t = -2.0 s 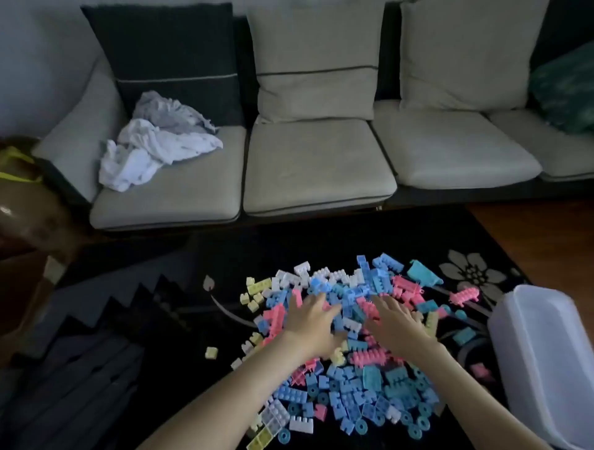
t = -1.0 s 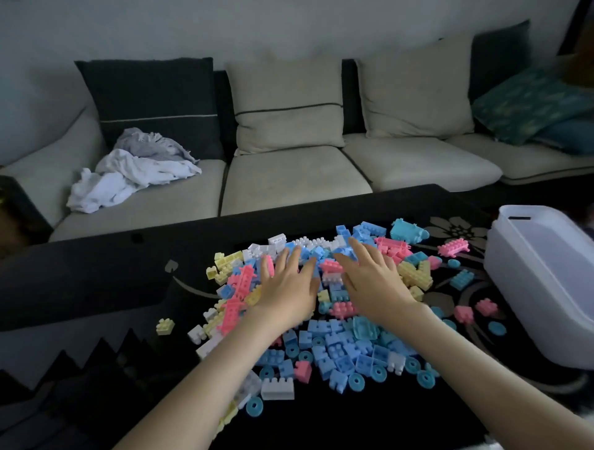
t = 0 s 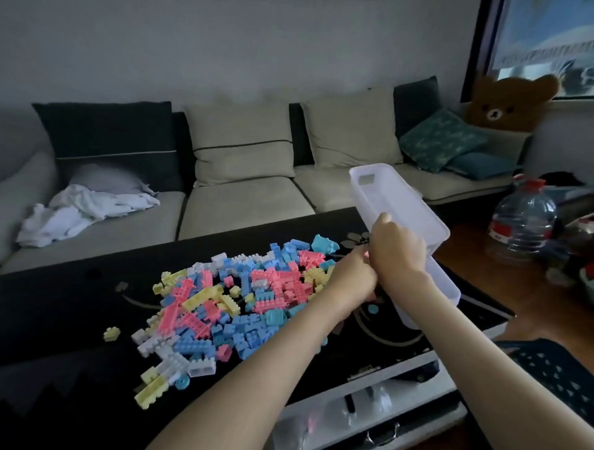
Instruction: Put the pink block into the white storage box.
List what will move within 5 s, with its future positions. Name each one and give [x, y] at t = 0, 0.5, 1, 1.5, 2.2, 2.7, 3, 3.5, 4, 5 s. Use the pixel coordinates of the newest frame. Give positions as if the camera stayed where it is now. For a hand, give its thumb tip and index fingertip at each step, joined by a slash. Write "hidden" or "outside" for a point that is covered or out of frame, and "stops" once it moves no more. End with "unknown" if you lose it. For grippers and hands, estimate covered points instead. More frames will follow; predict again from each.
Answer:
white storage box: [397, 206] [180, 257] outside outside outside stops
long pink block: [184, 291] [184, 291] [184, 291] [184, 291] [180, 301] [108, 313] [0, 399] hidden hidden hidden
long pink block: [168, 318] [168, 318] [168, 318] [168, 318] [189, 312] [148, 292] outside hidden hidden hidden
pink studded brick: [195, 325] [195, 325] [195, 325] [195, 325] [195, 325] [195, 325] [195, 325] [207, 307] [218, 292] outside
short pink brick: hidden hidden hidden hidden [178, 288] [178, 288] [178, 288] [178, 288] [188, 280] [13, 384]
left hand: [371, 263]/[383, 260] [173, 272]/[190, 271] outside [22, 341]/[20, 325] [173, 316]/[165, 315] [89, 326]/[84, 309] outside [136, 321]/[160, 301] [188, 289]/[194, 290] [4, 383]/[26, 377]
right hand: [386, 232]/[387, 227] [179, 295]/[179, 280] outside [160, 325]/[159, 313] [195, 308]/[200, 310] [145, 291]/[154, 300] outside [187, 302]/[197, 281] [226, 285]/[223, 288] [13, 401]/outside

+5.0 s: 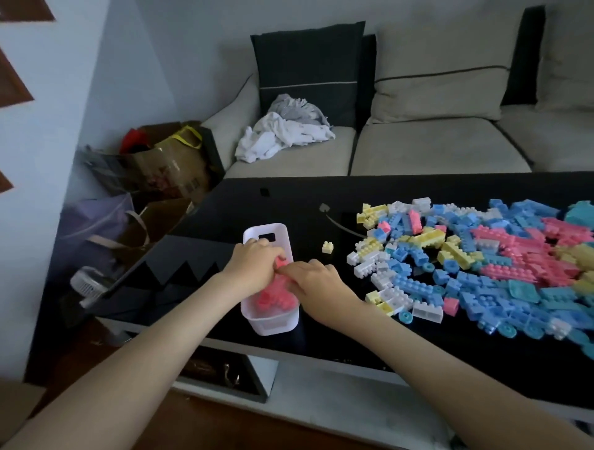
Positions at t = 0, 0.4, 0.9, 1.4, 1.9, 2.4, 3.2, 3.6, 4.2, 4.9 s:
white storage box: [270, 283] [291, 276] stops
narrow pink brick: [415, 221] [415, 221] [415, 223] [382, 214] [348, 205] hidden hidden hidden hidden hidden
pink ridged block: [507, 273] [507, 273] [507, 273] [503, 244] [385, 212] [390, 225] hidden hidden hidden hidden
pink studded block: hidden hidden hidden [492, 230] [492, 230] [492, 230] [491, 239] [490, 230] [470, 226] [290, 264]
left hand: [275, 260]/[283, 260] [267, 260]/[272, 247] [402, 224]/[413, 212] [416, 223]/[409, 219] [345, 203]/[331, 198] [337, 228]/[338, 227] [477, 235]/[486, 235] [488, 225]/[464, 219] [467, 223]/[461, 210] [284, 252]/[275, 260]
right hand: [288, 277]/[273, 260] [299, 295]/[294, 267] [499, 250]/[488, 253] [498, 248]/[505, 252] [378, 212]/[387, 226] [384, 231]/[392, 244] [491, 240]/[498, 241] [562, 254]/[565, 241] [548, 246]/[550, 253] [301, 263]/[304, 245]

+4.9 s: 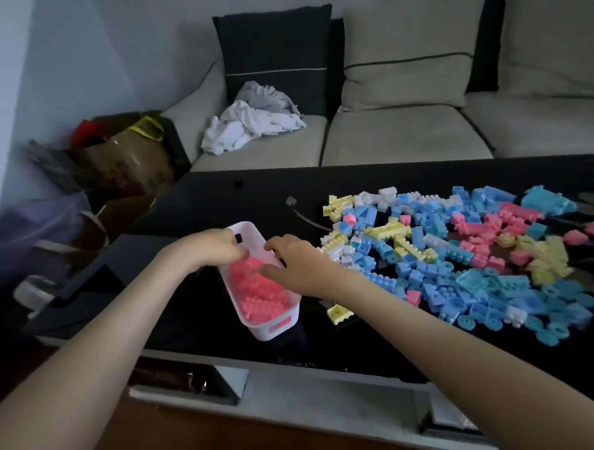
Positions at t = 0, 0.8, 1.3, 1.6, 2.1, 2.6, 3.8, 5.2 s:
pink wheel-base block: outside outside [593, 227] [590, 234] [500, 185] [274, 271] hidden hidden
pink studded block: hidden [479, 229] [483, 226] [483, 216] [391, 210] [246, 262] hidden hidden
left hand: [242, 252]/[232, 261] [466, 222]/[473, 213] [476, 227]/[470, 218] [477, 219]/[476, 205] [386, 211]/[373, 204] [247, 259]/[232, 239] [469, 229]/[470, 224] [284, 219]/[276, 199]
right hand: [258, 264]/[263, 244] [585, 240]/[588, 229] outside [585, 233]/outside [475, 179]/[485, 188] [285, 280]/[272, 257] [522, 220]/[516, 214] [273, 272]/[279, 254]

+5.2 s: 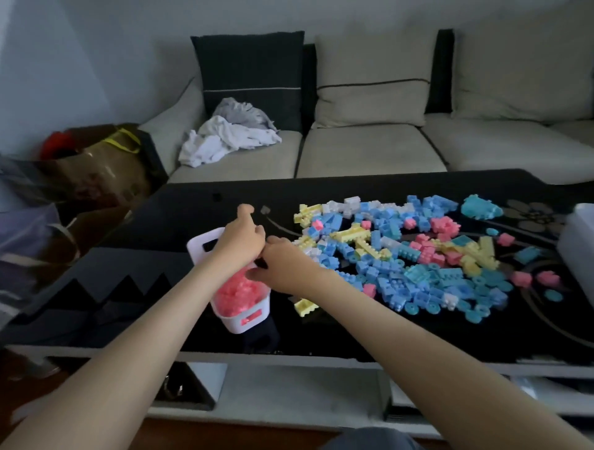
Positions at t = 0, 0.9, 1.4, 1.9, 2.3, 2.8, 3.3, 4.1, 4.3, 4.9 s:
small pink block: [369, 290] [369, 290] [373, 292] [374, 271] [339, 257] [211, 243] [222, 247] hidden hidden hidden
small pink block: [366, 225] [366, 225] [366, 225] [366, 225] [366, 225] [366, 225] [366, 225] [366, 225] [366, 225] [355, 234]
left hand: [258, 222]/[251, 206] [382, 258]/[397, 257] [375, 289]/[368, 279] [376, 262]/[363, 262] [349, 253]/[337, 254] [216, 240]/[210, 239] [228, 248]/[227, 249] [316, 220]/[316, 230] [321, 217]/[309, 210] [325, 212]/[313, 213]
right hand: [248, 269]/[254, 254] [428, 270]/[420, 263] [384, 285]/[369, 282] [406, 257]/[397, 252] [338, 254]/[334, 251] [261, 271]/[247, 257] [242, 294]/[235, 292] [374, 230]/[357, 226] [383, 224]/[362, 210] [364, 238]/[350, 228]

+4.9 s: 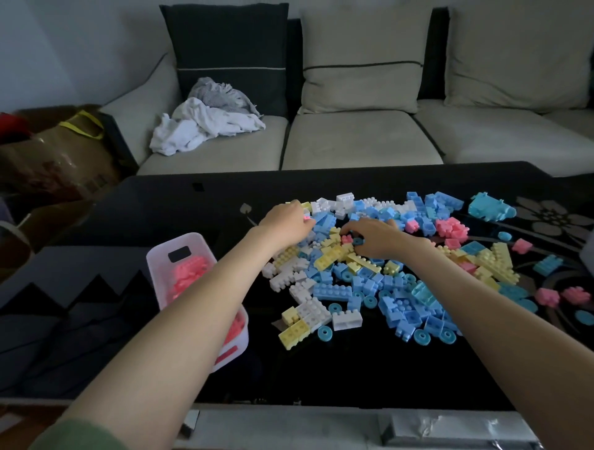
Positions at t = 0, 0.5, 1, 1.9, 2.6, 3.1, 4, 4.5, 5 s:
white storage box: [195, 297] [195, 297] [195, 297] [206, 305] [208, 298] stops
small pink block: [307, 218] [208, 246] hidden hidden hidden hidden hidden hidden hidden
small pink block: [346, 239] [290, 224] hidden hidden hidden hidden hidden hidden hidden
handful of pink blocks: hidden hidden hidden hidden hidden hidden [420, 226] [362, 222] [211, 284]
handful of pink blocks: hidden hidden hidden hidden [436, 261] [438, 265] [432, 255] [405, 237] [209, 303]
left hand: [311, 215]/[297, 215] [208, 242]/[201, 246] [180, 283]/[191, 267] [186, 264]/[204, 249] [434, 262]/[447, 234] [432, 260]/[439, 247] [425, 237]/[419, 237] [359, 202]/[375, 223] [205, 275]/[208, 277]
right hand: [357, 244]/[340, 232] [284, 222]/[289, 217] [194, 310]/[170, 307] [231, 297]/[213, 291] [447, 270]/[444, 254] [446, 265]/[438, 257] [430, 246]/[431, 247] [402, 234]/[401, 235] [199, 310]/[200, 310]

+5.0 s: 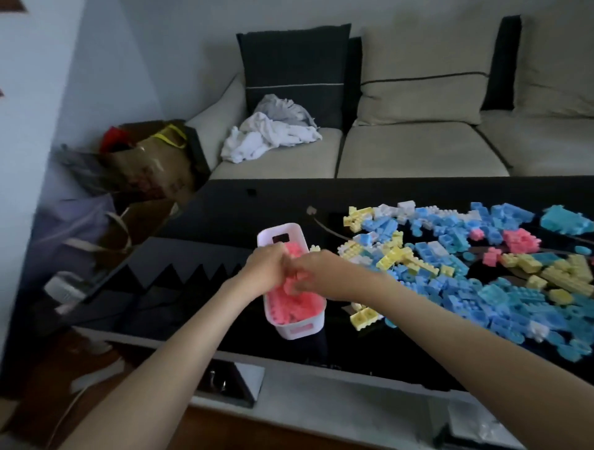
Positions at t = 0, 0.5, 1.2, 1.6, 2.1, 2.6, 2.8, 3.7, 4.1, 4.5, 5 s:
small pink block: outside outside outside [593, 276] [508, 258] [494, 257] [493, 260] [312, 228] [294, 255] hidden hidden
left hand: [286, 261]/[287, 263] [371, 238]/[385, 226] [538, 261]/[545, 267] [519, 251]/[530, 259] [504, 239]/[515, 251] [498, 240]/[487, 246] [487, 248]/[489, 247] [312, 222]/[308, 224] [290, 248]/[299, 256] [356, 217]/[360, 209] [481, 224]/[476, 219]
right hand: [288, 286]/[288, 286] [389, 255]/[388, 264] [591, 299]/outside [581, 277]/[584, 278] [532, 247]/[531, 245] [583, 254]/[565, 249] [571, 259]/[560, 253] [320, 264]/[317, 255] [308, 298]/[301, 295] [394, 240]/[382, 235] [497, 232]/[489, 231]

